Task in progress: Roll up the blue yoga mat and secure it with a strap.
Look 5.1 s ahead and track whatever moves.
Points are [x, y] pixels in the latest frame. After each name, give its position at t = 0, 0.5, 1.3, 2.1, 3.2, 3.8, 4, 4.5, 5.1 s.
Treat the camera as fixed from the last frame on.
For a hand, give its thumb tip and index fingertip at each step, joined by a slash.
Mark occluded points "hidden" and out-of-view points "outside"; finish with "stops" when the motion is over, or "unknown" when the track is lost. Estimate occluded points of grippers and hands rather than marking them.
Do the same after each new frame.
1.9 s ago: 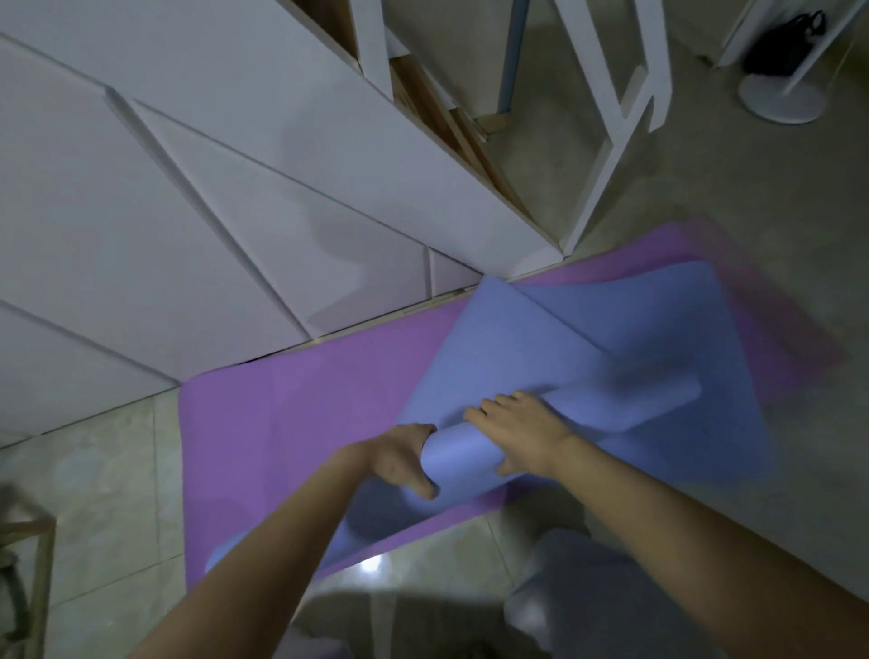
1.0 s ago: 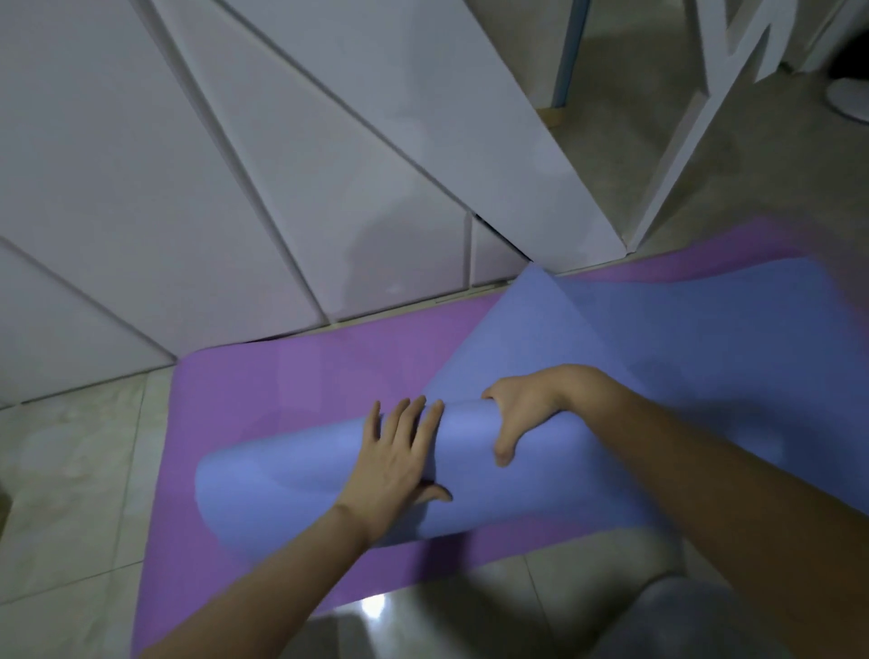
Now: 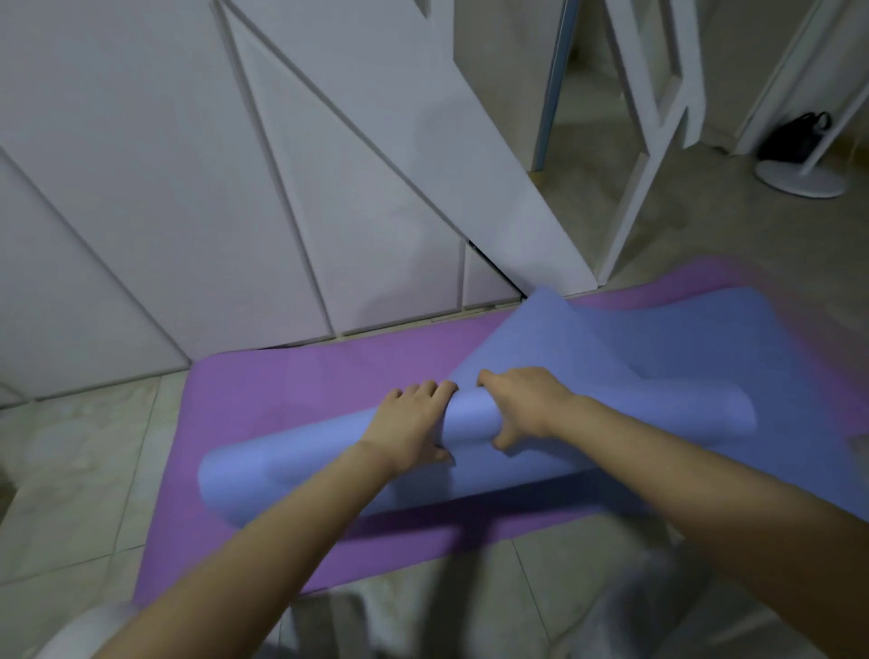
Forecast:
blue yoga mat: [471, 421] [454, 479] [476, 494] [485, 492] [491, 491] [496, 488] [494, 495] [498, 496] [507, 492]
left hand: [453, 453]/[453, 382] [422, 535]/[427, 454] [456, 555]/[444, 463] [475, 533]/[468, 467] [478, 520]/[478, 454] [492, 556]/[469, 452] [477, 551]/[472, 461] [485, 519]/[488, 456] [488, 562]/[484, 470]
right hand: [495, 436]/[481, 383] [466, 517]/[461, 461] [495, 518]/[479, 464] [519, 500]/[495, 449] [518, 515]/[489, 439] [511, 513]/[502, 445] [503, 525]/[503, 464] [537, 502]/[502, 444] [527, 519]/[517, 455]

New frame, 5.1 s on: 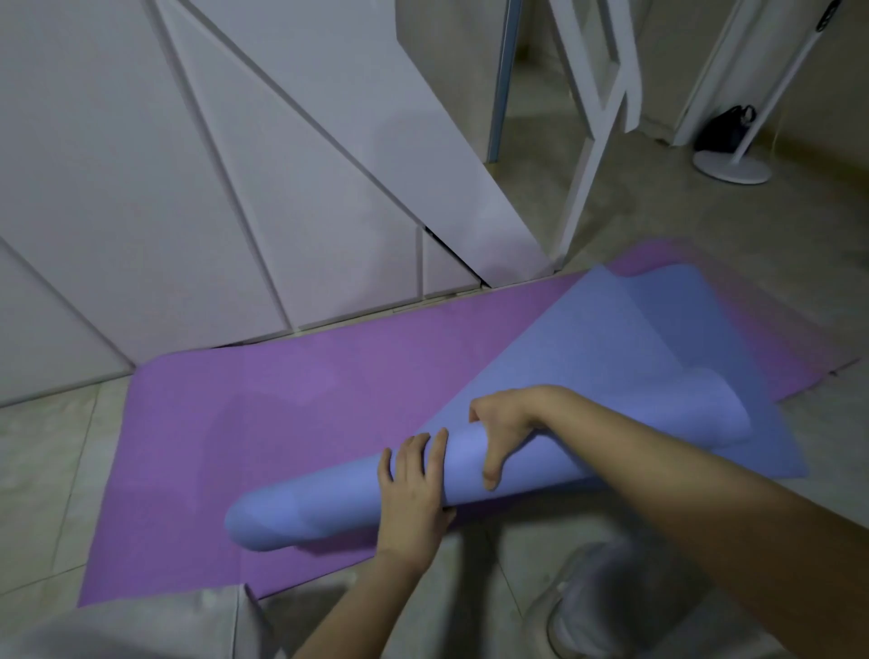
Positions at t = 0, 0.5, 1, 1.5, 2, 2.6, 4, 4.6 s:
blue yoga mat: [467, 462] [485, 472] [506, 485] [514, 495] [527, 477] [554, 491] [564, 476] [559, 482]
left hand: [452, 534]/[443, 443] [472, 493]/[474, 428] [508, 567]/[481, 465] [504, 516]/[505, 458] [509, 563]/[493, 455] [528, 526]/[537, 454] [549, 505]/[546, 434] [539, 515]/[540, 440]
right hand: [486, 484]/[476, 425] [529, 477]/[497, 421] [532, 506]/[520, 441] [548, 483]/[530, 441] [559, 496]/[549, 428] [578, 515]/[579, 457] [609, 483]/[582, 427] [581, 502]/[581, 440]

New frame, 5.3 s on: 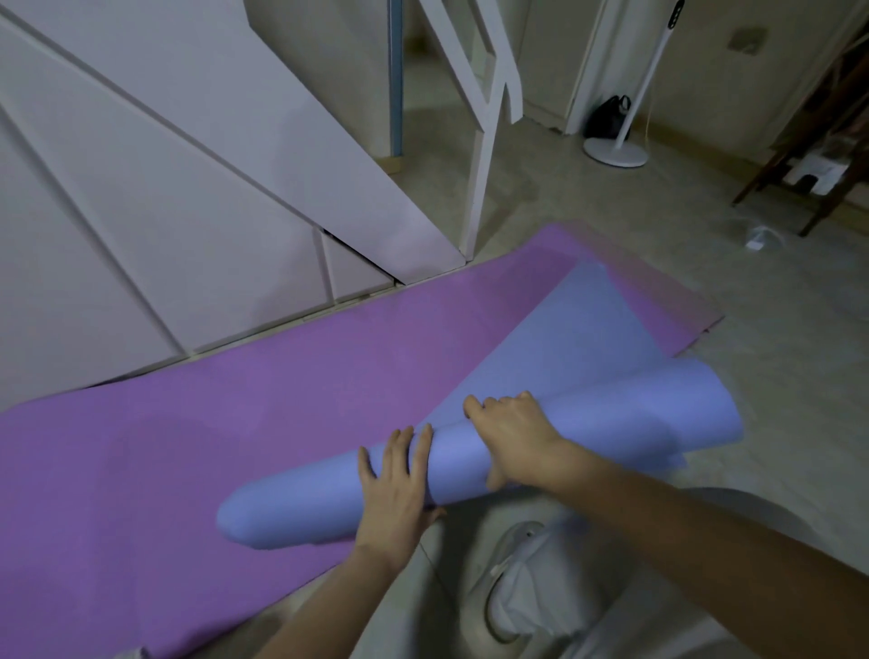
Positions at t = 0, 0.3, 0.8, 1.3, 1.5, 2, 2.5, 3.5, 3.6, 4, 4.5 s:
blue yoga mat: [459, 459] [470, 458] [468, 465] [489, 481] [487, 468] [496, 456] [508, 487] [505, 464] [505, 459] [513, 456] [517, 444]
left hand: [446, 550]/[423, 443] [434, 543]/[433, 440] [449, 487]/[455, 409] [431, 548]/[456, 449] [442, 524]/[464, 434] [458, 518]/[468, 421] [456, 557]/[479, 460] [452, 541]/[469, 433] [450, 531]/[467, 432] [473, 514]/[487, 433] [473, 444]/[468, 433]
right hand: [491, 465]/[471, 400] [492, 480]/[488, 415] [497, 475]/[475, 410] [515, 512]/[506, 442] [528, 543]/[527, 460] [512, 467]/[510, 408] [525, 507]/[517, 451] [526, 482]/[522, 421] [527, 483]/[520, 419] [545, 474]/[528, 417] [559, 459]/[549, 452]

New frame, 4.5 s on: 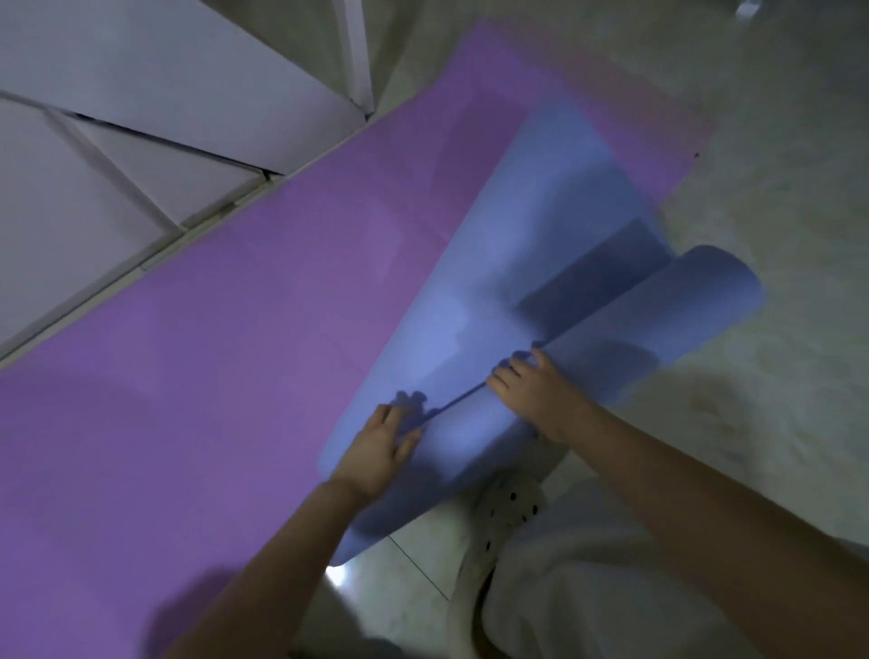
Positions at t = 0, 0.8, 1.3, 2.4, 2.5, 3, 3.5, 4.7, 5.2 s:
blue yoga mat: [482, 408] [490, 404] [427, 361] [374, 439] [381, 425] [380, 439] [358, 449] [365, 456] [397, 444]
left hand: [419, 429]/[411, 405] [427, 400]/[400, 381] [325, 347]/[310, 336] [314, 508]/[322, 457] [325, 515]/[314, 445] [283, 442]/[307, 389] [297, 515]/[332, 386] [318, 530]/[336, 389] [315, 527]/[336, 409]
right hand: [542, 413]/[527, 404] [544, 405]/[502, 372] [490, 345]/[472, 355] unknown

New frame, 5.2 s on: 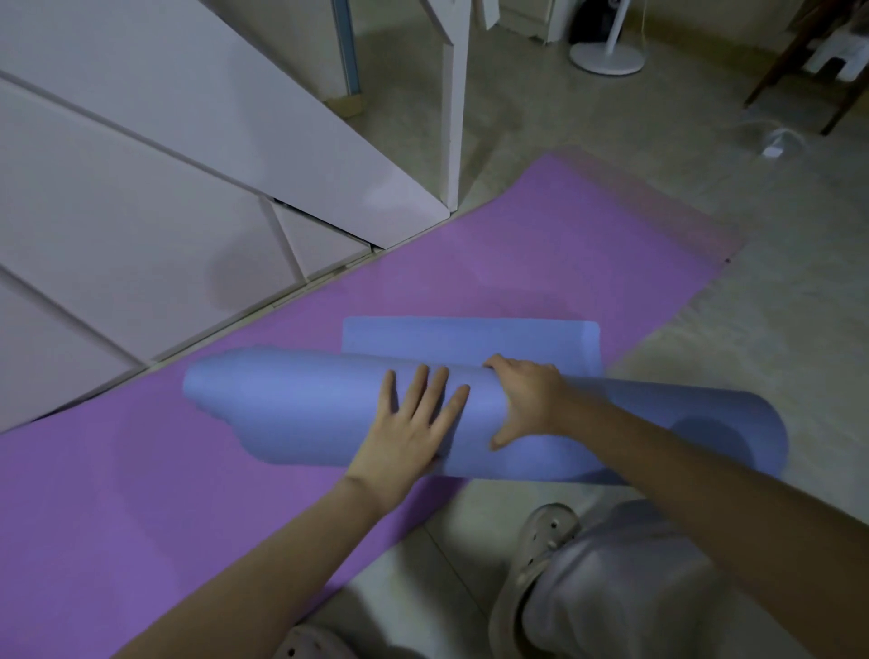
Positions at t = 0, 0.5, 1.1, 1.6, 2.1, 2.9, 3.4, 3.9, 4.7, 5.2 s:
blue yoga mat: [478, 421] [459, 421] [471, 429] [461, 408] [448, 420] [431, 414] [415, 419] [426, 409] [404, 410] [404, 390]
left hand: [412, 476]/[442, 388] [400, 483]/[421, 380] [429, 458]/[449, 371] [412, 455]/[424, 356] [389, 469]/[423, 369] [373, 466]/[406, 360] [375, 461]/[391, 364] [361, 447]/[405, 349] [356, 449]/[387, 346] [344, 415]/[397, 322]
right hand: [485, 441]/[484, 363] [465, 442]/[456, 372] [514, 481]/[503, 392] [479, 426]/[467, 353] [464, 443]/[458, 357] [450, 422]/[444, 361] [441, 444]/[430, 347] [441, 412]/[450, 338] [427, 429]/[428, 336] [425, 398]/[437, 335]

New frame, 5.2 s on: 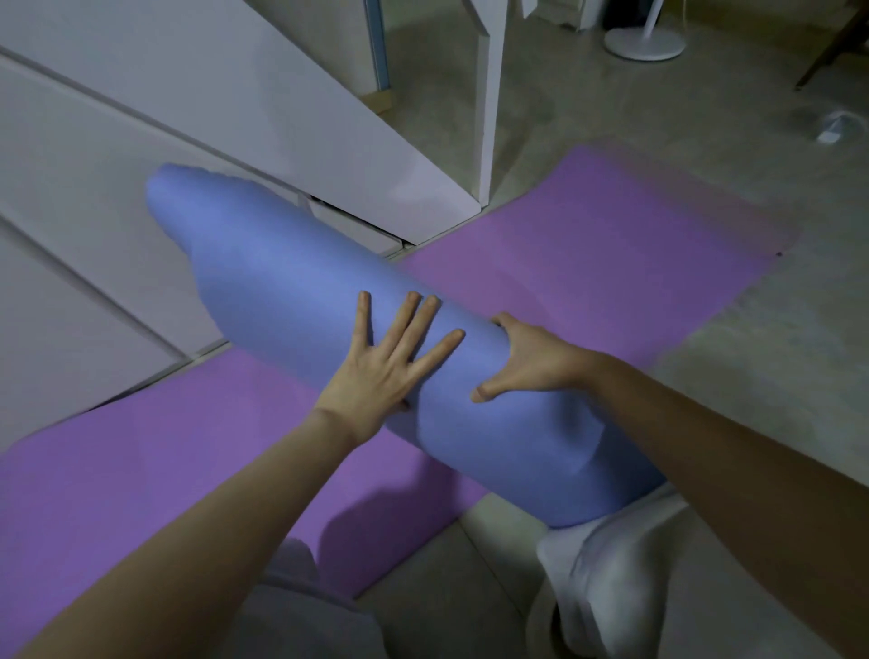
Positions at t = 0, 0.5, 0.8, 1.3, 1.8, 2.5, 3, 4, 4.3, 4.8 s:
blue yoga mat: [448, 387] [448, 389] [440, 396] [437, 388] [434, 390] [431, 394] [427, 398] [430, 289] [409, 283] [337, 234]
left hand: [386, 411]/[442, 319] [392, 422]/[437, 329] [391, 428]/[433, 328] [376, 391]/[450, 325] [376, 409]/[441, 328] [355, 397]/[441, 343] [354, 407]/[442, 339] [435, 283]/[356, 259] [414, 261]/[347, 226] [391, 305]/[268, 208]
right hand: [470, 396]/[480, 332] [461, 428]/[475, 325] [451, 415]/[466, 326] [457, 394]/[461, 332] [433, 423]/[467, 323] [452, 406]/[467, 343] [429, 438]/[461, 329] [453, 362]/[480, 289] [447, 367]/[461, 291] [389, 291]/[405, 178]

